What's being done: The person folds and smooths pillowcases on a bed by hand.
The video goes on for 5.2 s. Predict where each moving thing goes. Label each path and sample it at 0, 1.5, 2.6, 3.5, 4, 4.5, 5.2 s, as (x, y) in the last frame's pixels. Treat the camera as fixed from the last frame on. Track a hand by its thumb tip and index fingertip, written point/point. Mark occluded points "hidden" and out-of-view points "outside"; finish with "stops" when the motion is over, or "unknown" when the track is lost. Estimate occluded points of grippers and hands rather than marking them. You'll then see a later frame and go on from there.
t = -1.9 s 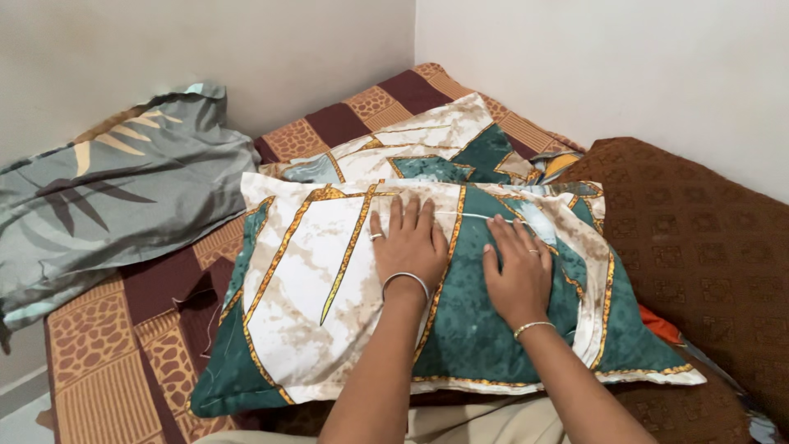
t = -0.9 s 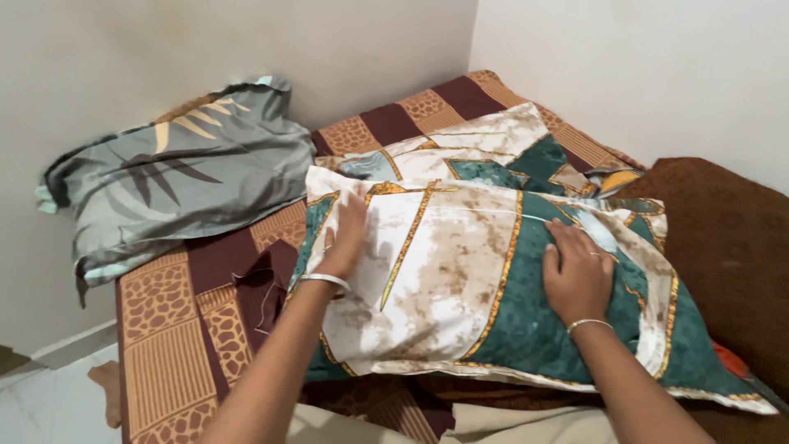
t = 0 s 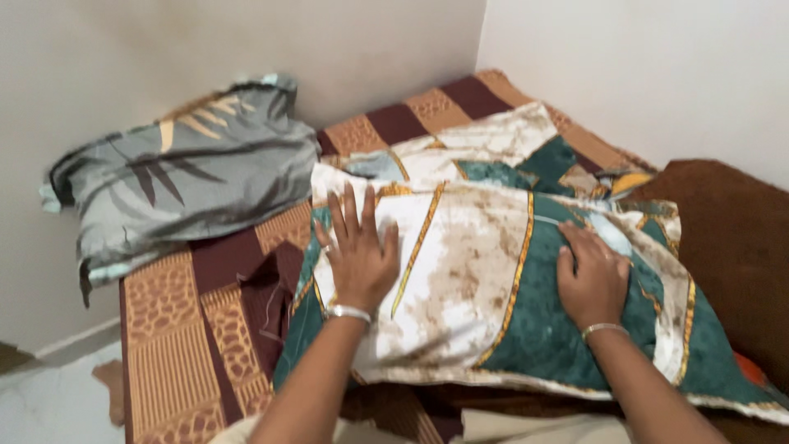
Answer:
left hand: (395, 229)/(369, 190) (387, 201)/(377, 193) (373, 194)/(344, 151) (433, 253)/(420, 220) (431, 252)/(417, 218) stops
right hand: (564, 251)/(562, 230) (565, 247)/(564, 222) (574, 241)/(569, 219) (461, 265)/(463, 228) (515, 224)/(542, 178) (601, 187)/(600, 161) (438, 240)/(435, 218)

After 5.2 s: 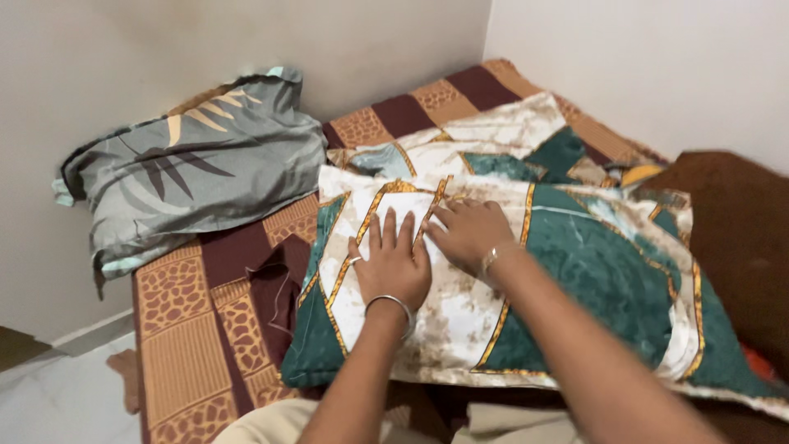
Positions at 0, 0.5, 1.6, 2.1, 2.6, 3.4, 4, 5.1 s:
left hand: (424, 236)/(412, 205) (430, 232)/(417, 203) (523, 122)/(519, 73) (523, 172)/(503, 138) (558, 205)/(539, 179) (556, 205)/(540, 177) (564, 211)/(547, 179) (449, 244)/(433, 208)
right hand: (436, 227)/(434, 205) (466, 196)/(472, 179) (531, 194)/(539, 177) (539, 188)/(543, 178) (544, 182)/(542, 174) (602, 228)/(590, 208) (585, 224)/(585, 202) (491, 249)/(493, 214)

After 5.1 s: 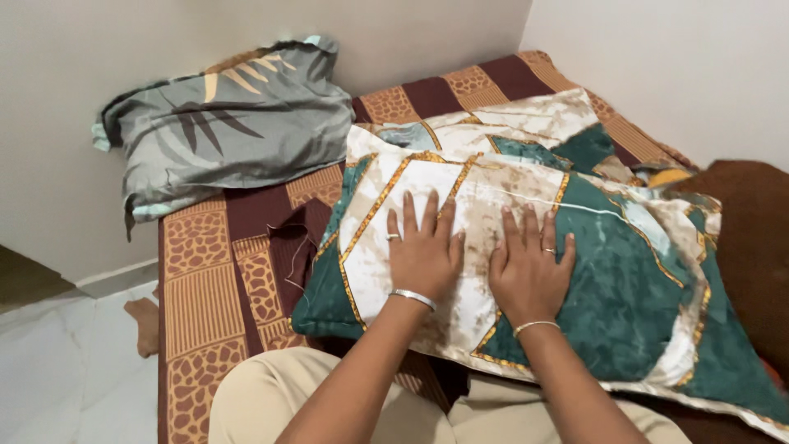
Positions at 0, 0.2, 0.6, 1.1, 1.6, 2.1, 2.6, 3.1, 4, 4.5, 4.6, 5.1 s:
green, white and gold marble-print pillow: (524, 265) (524, 265) (524, 265) (524, 265) (524, 265) (524, 265) (524, 265) (516, 264) (493, 328) (549, 334) (574, 252) (545, 244)
left hand: (463, 231)/(450, 195) (502, 231)/(495, 189) (453, 221)/(442, 183) (392, 181)/(381, 152) (424, 197)/(409, 164) (462, 187)/(446, 159) (507, 163)/(474, 169) (519, 169)/(489, 167) (456, 306)/(434, 241) (451, 262)/(423, 205) (462, 218)/(431, 147) (518, 204)/(483, 138)
right hand: (502, 241)/(509, 208) (501, 240)/(513, 206) (507, 240)/(512, 206) (507, 237)/(510, 205) (507, 235)/(510, 201) (511, 240)/(515, 206) (509, 243)/(514, 207) (512, 248)/(520, 214) (540, 303)/(527, 218) (630, 273)/(635, 218) (667, 228)/(699, 177) (612, 256)/(614, 202)

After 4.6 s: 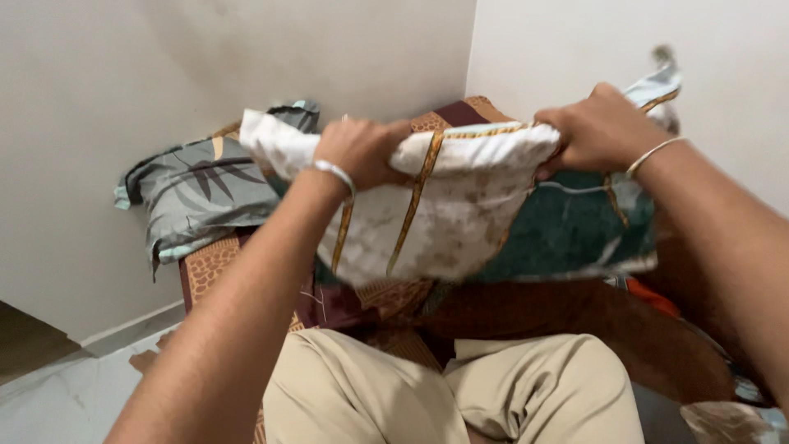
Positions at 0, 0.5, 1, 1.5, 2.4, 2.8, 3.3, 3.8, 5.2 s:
green, white and gold marble-print pillow: (475, 197) (475, 214) (475, 217) (476, 217) (470, 241) (477, 253) (488, 244) (489, 260) (489, 260)
left hand: (417, 194)/(394, 155) (454, 188)/(429, 152) (458, 175)/(451, 165) (373, 163)/(366, 160) (451, 204)/(441, 201) (442, 165)/(415, 144) (372, 178)/(361, 182) (383, 160)/(375, 161) (431, 217)/(421, 196)
right hand: (536, 186)/(550, 157) (526, 220)/(524, 187) (511, 218)/(516, 189) (508, 212)/(515, 186) (528, 142)/(539, 143) (520, 210)/(524, 203) (556, 196)/(579, 169) (562, 135)/(569, 111) (498, 208)/(499, 195)

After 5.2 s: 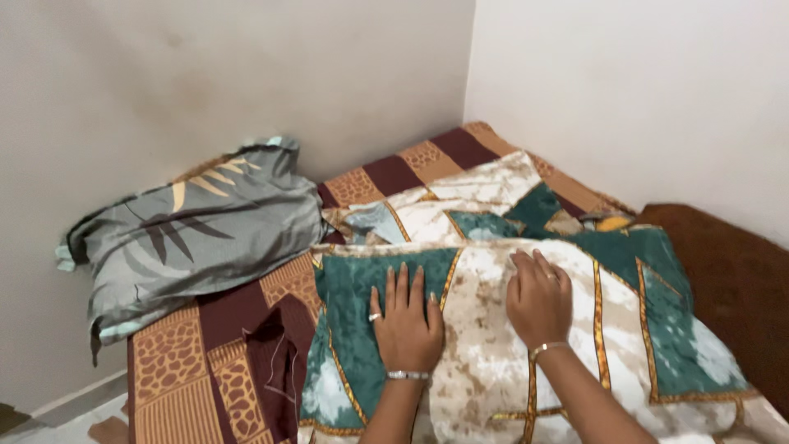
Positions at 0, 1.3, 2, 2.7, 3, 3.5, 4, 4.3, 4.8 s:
green, white and gold marble-print pillow: (505, 345) (505, 345) (505, 345) (505, 345) (505, 345) (505, 345) (515, 355) (529, 362) (527, 367)
left hand: (432, 298)/(417, 268) (544, 271)/(519, 238) (631, 210)/(602, 179) (484, 265)/(463, 227) (461, 278)/(444, 249) (451, 287)/(436, 258) (336, 299)/(316, 303) (371, 313)/(355, 325) (371, 306)/(367, 308)
right hand: (516, 276)/(515, 257) (571, 282)/(563, 268) (594, 285)/(585, 276) (593, 284)/(582, 271) (580, 278)/(573, 267) (494, 259)/(499, 265) (466, 286)/(463, 259) (475, 293)/(472, 266) (481, 359)/(490, 306)

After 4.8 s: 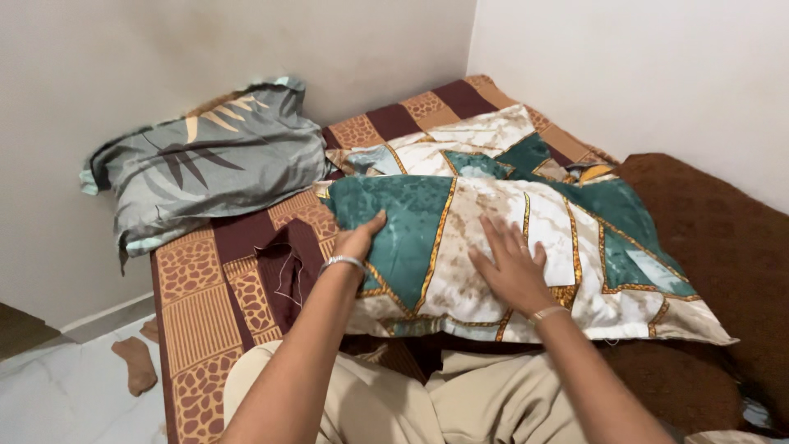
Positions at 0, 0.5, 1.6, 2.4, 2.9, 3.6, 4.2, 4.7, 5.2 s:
green, white and gold marble-print pillow: (505, 259) (524, 238) hidden outside outside outside outside outside outside
left hand: (384, 211)/(379, 219) (389, 149)/(388, 157) outside outside outside outside outside outside outside
right hand: (470, 255)/(481, 218) (494, 262)/(511, 202) outside outside outside outside outside outside outside

